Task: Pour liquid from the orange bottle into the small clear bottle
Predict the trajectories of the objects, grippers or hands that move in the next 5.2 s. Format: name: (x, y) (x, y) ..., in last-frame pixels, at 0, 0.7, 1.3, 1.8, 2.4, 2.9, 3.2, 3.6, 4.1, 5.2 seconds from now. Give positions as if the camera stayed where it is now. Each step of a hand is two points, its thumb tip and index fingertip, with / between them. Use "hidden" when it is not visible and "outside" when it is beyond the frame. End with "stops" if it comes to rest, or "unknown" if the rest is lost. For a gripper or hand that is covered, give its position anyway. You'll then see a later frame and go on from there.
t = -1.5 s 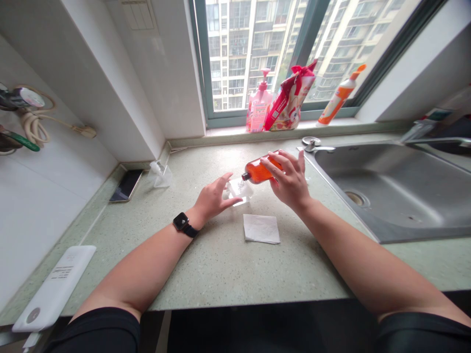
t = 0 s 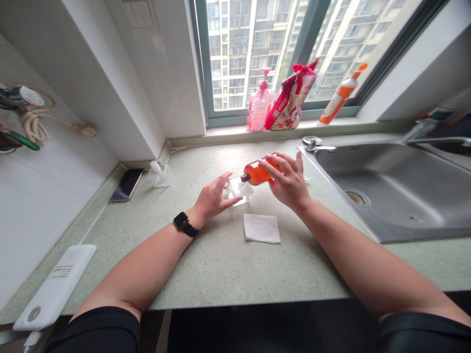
small clear square bottle: (239, 191) (236, 190) (233, 181) (226, 180) (232, 185) (217, 172) (220, 173) (223, 176) (242, 191) (237, 195)
white paper tissue: (262, 228) (262, 228) (262, 228) (262, 228) (262, 228) (262, 228) (262, 229) (257, 208) (258, 177) (255, 188)
left hand: (242, 199)/(232, 174) (241, 199)/(230, 174) (231, 186)/(219, 167) (226, 182)/(214, 166) (231, 192)/(223, 172) (218, 176)/(203, 162) (220, 177)/(205, 162) (224, 180)/(208, 163) (243, 205)/(234, 176) (243, 207)/(235, 184)
right hand: (271, 176)/(258, 161) (269, 178)/(260, 161) (260, 179)/(271, 156) (257, 181)/(263, 163) (256, 181)/(264, 162) (266, 186)/(263, 188) (260, 224)/(260, 219) (255, 203)/(258, 201) (266, 181)/(258, 176) (254, 187)/(251, 197)

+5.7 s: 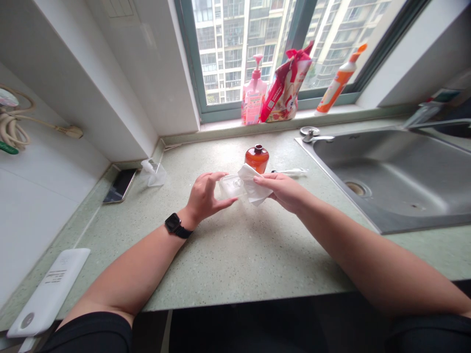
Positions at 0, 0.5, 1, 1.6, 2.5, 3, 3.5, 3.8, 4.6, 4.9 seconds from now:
small clear square bottle: (231, 187) (230, 187) (230, 184) (223, 176) (226, 178) (231, 182) (232, 184) (234, 189) (240, 197) (240, 197)
white paper tissue: (253, 184) (240, 180) (237, 179) (245, 182) (250, 216) stops
white pump top with tube: (294, 173) (294, 173) (294, 173) (294, 173) (294, 171) (303, 157) (263, 172) (263, 176) (250, 185) (247, 183)
left hand: (238, 200)/(227, 177) (239, 202)/(229, 178) (237, 198)/(225, 175) (228, 187)/(212, 167) (231, 190)/(214, 167) (232, 193)/(218, 170) (235, 197)/(221, 173) (239, 203)/(226, 176) (245, 214)/(236, 184) (243, 212)/(235, 184)
right hand: (251, 177)/(246, 188) (249, 189)/(235, 185) (248, 187)/(236, 181) (256, 179)/(247, 181) (295, 175)/(292, 167) (293, 162)/(295, 157) (269, 176)/(269, 170) (265, 180)/(266, 175) (248, 197)/(245, 191) (248, 194)/(239, 186)

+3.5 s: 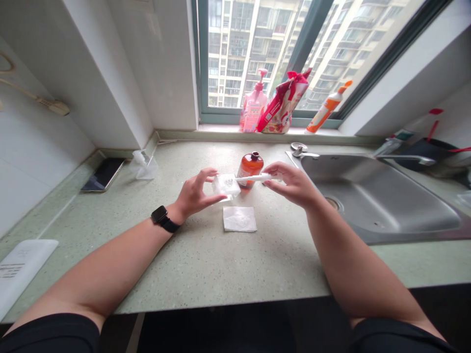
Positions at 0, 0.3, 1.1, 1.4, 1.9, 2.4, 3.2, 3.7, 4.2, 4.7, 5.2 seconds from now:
small clear square bottle: (226, 186) (228, 191) (233, 200) (233, 199) (230, 188) (231, 195) (230, 191) (233, 198) (234, 196) (263, 180) (297, 163)
white pump top with tube: (259, 177) (260, 181) (248, 188) (245, 186) (231, 178) (241, 185) (240, 181) (243, 187) (245, 188) (280, 165) (306, 154)
left hand: (227, 199)/(217, 174) (231, 205)/(221, 178) (236, 217)/(231, 187) (234, 215)/(230, 186) (228, 200)/(219, 175) (233, 211)/(227, 179) (232, 208)/(224, 177) (234, 215)/(230, 181) (237, 218)/(228, 183) (223, 195)/(225, 174) (222, 194)/(227, 179)
right hand: (262, 182)/(263, 176) (258, 186)/(260, 181) (242, 200)/(239, 194) (241, 197)/(233, 189) (250, 182)/(244, 188) (239, 199)/(230, 185) (241, 197)/(233, 183) (238, 200)/(232, 190) (234, 197)/(238, 192) (271, 177)/(268, 167) (300, 156)/(299, 155)

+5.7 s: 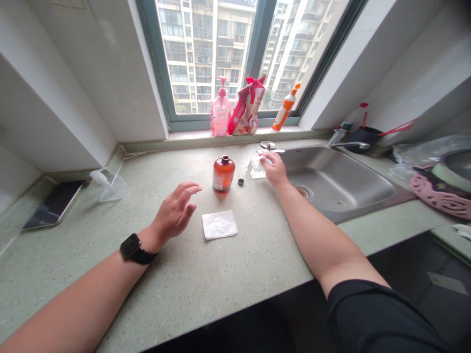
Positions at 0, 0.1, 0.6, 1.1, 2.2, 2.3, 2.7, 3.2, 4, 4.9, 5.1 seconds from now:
small clear square bottle: (112, 190) (112, 190) (112, 190) (112, 190) (108, 188) (108, 187) (149, 182) (189, 211) stops
white pump top with tube: (99, 177) (99, 177) (99, 177) (99, 177) hidden hidden (155, 173) (206, 201) (205, 203) (199, 197) (205, 201)
left hand: (195, 204)/(202, 192) (195, 204)/(202, 191) (195, 203)/(202, 192) (196, 202)/(201, 191) (125, 186)/(85, 165) (123, 188)/(86, 166) (160, 192)/(136, 158) (193, 217)/(196, 193) (195, 219)/(197, 194) (194, 215)/(185, 188) (196, 217)/(191, 191)
right hand: (260, 158)/(258, 157) (259, 158)/(257, 157) (261, 156)/(262, 152) (241, 175)/(233, 178) (216, 213)/(215, 218) (216, 212)/(215, 217) (215, 205)/(210, 206) (202, 208)/(207, 197) (200, 208)/(207, 203) (213, 202)/(211, 175) (205, 203)/(208, 175)

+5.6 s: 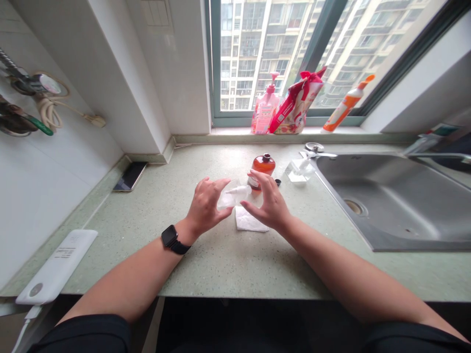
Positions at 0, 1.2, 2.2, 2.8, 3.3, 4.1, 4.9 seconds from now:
small clear square bottle: (226, 199) (228, 200) (223, 196) (223, 192) (218, 192) (219, 191) (224, 188)
white pump top with tube: (242, 190) (245, 191) (251, 188) (257, 188) (306, 177) (292, 188) (296, 189)
left hand: (231, 205)/(231, 182) (233, 207)/(232, 182) (227, 204)/(227, 180) (226, 202)/(221, 177) (225, 200)/(216, 173) stops
right hand: (242, 201)/(249, 172) (239, 200)/(249, 171) (252, 193)/(249, 182) (258, 192)/(255, 188) (295, 178)/(295, 175) (290, 194)/(298, 198) (294, 163)/(293, 160)

